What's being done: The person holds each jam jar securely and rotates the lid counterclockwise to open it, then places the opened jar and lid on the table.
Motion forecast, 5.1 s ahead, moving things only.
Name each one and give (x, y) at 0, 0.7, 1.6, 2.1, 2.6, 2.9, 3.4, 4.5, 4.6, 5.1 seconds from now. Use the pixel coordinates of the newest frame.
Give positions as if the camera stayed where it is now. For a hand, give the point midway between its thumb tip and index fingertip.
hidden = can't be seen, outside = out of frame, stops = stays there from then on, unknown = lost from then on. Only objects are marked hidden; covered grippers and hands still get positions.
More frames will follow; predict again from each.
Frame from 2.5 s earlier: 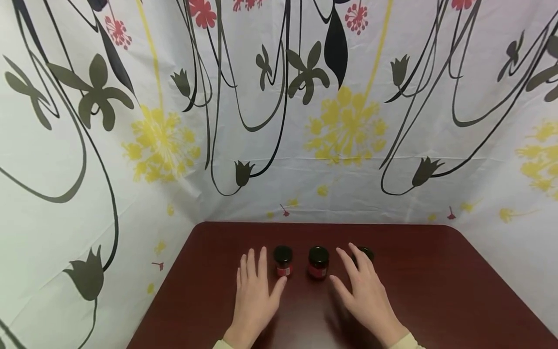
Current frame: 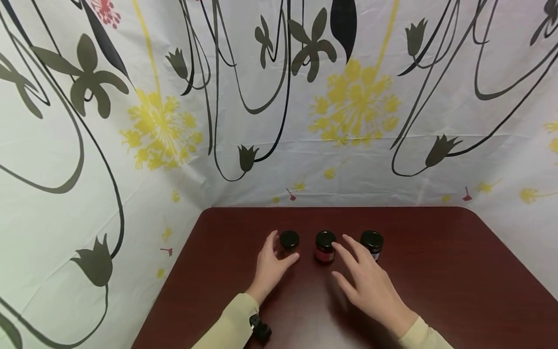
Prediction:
small glass jam jar with red label: (289, 250) (289, 250) (289, 249) (288, 249) (286, 247) (284, 245) (285, 244) (288, 242) (289, 240) (293, 240)
black jar lid with white inside: (289, 238) (289, 238) (290, 238) (289, 238) (287, 237) (285, 235) (288, 235) (292, 234) (292, 232) (300, 232)
right hand: (338, 258) (332, 263) (326, 274) (325, 274) (326, 270) (325, 268) (326, 262) (332, 244) (333, 243) (337, 235)

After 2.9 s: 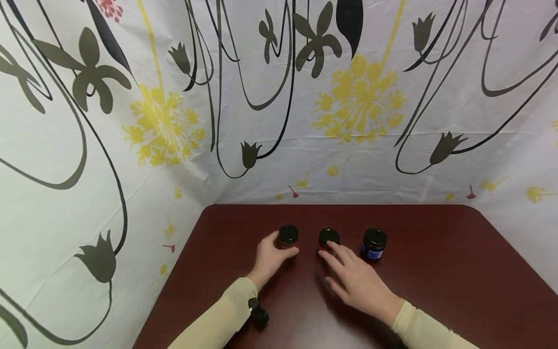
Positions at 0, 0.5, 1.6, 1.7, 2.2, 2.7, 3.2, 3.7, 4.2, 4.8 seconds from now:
small glass jam jar with red label: (287, 242) (288, 242) (292, 239) (292, 238) (297, 237) (298, 233) (300, 232) (303, 232) (306, 233) (309, 235)
black jar lid with white inside: (289, 233) (291, 233) (295, 232) (296, 230) (303, 230) (305, 226) (308, 225) (313, 224) (316, 225) (321, 228)
left hand: (299, 242) (300, 241) (300, 240) (301, 240) (306, 237) (308, 235) (309, 234) (313, 235) (316, 237) (321, 239)
right hand: (328, 265) (330, 260) (335, 242) (336, 241) (340, 232) (338, 225) (333, 224) (333, 221) (334, 221) (338, 229)

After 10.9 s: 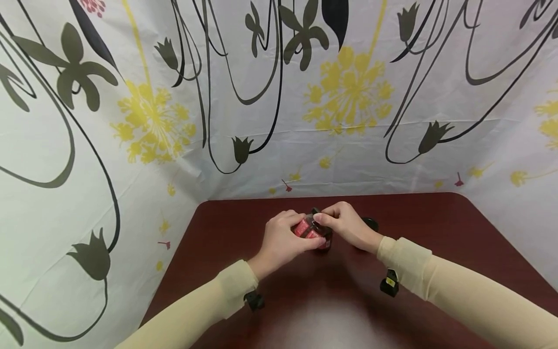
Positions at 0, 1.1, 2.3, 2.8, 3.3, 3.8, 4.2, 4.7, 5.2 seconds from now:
small glass jam jar with red label: (306, 228) (304, 234) (303, 240) (303, 240) (301, 241) stops
black jar lid with white inside: (318, 222) (316, 229) (314, 235) (314, 236) (313, 237) stops
left hand: (324, 231) (320, 240) (318, 245) (317, 247) stops
right hand: (325, 225) (323, 231) (321, 231) (321, 232) (319, 234) stops

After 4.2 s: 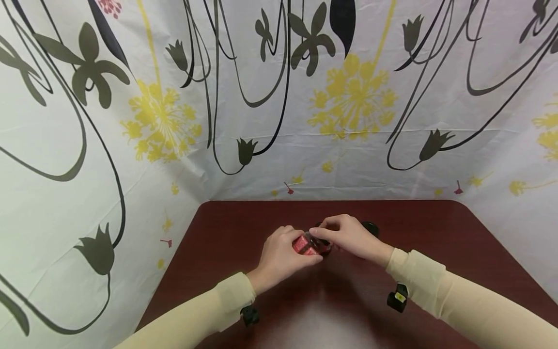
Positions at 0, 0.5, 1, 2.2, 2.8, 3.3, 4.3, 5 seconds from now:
small glass jam jar with red label: (304, 244) (304, 245) (304, 246) (302, 249) (302, 252) (301, 251) (298, 248) (291, 244)
black jar lid with white inside: (316, 240) (316, 241) (315, 242) (315, 244) (316, 245) (317, 244) (320, 243) (328, 246)
left hand: (320, 250) (320, 251) (319, 251) (318, 254) (319, 256) (316, 257) (310, 254) (303, 248)
right hand: (320, 235) (319, 234) (319, 235) (318, 237) (319, 238) (320, 239) (324, 240) (330, 245)

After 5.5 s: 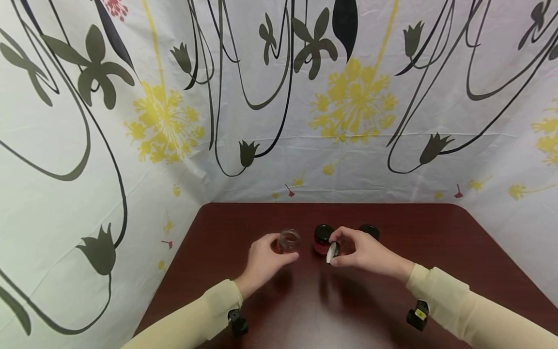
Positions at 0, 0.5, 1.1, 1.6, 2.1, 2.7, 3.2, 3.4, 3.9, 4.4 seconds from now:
small glass jam jar with red label: (287, 242) (282, 241) (275, 239) (269, 235) (268, 233) stops
black jar lid with white inside: (333, 252) (339, 256) (355, 263) (362, 265) (373, 275) (385, 278) (393, 279) (395, 281) (401, 284) (402, 288)
left hand: (297, 246) (292, 244) (286, 242) (281, 236) (278, 234) (276, 234) stops
right hand: (336, 252) (342, 255) (359, 264) (365, 265) (376, 275) (388, 279) (396, 280) (397, 281) (401, 285) (401, 288)

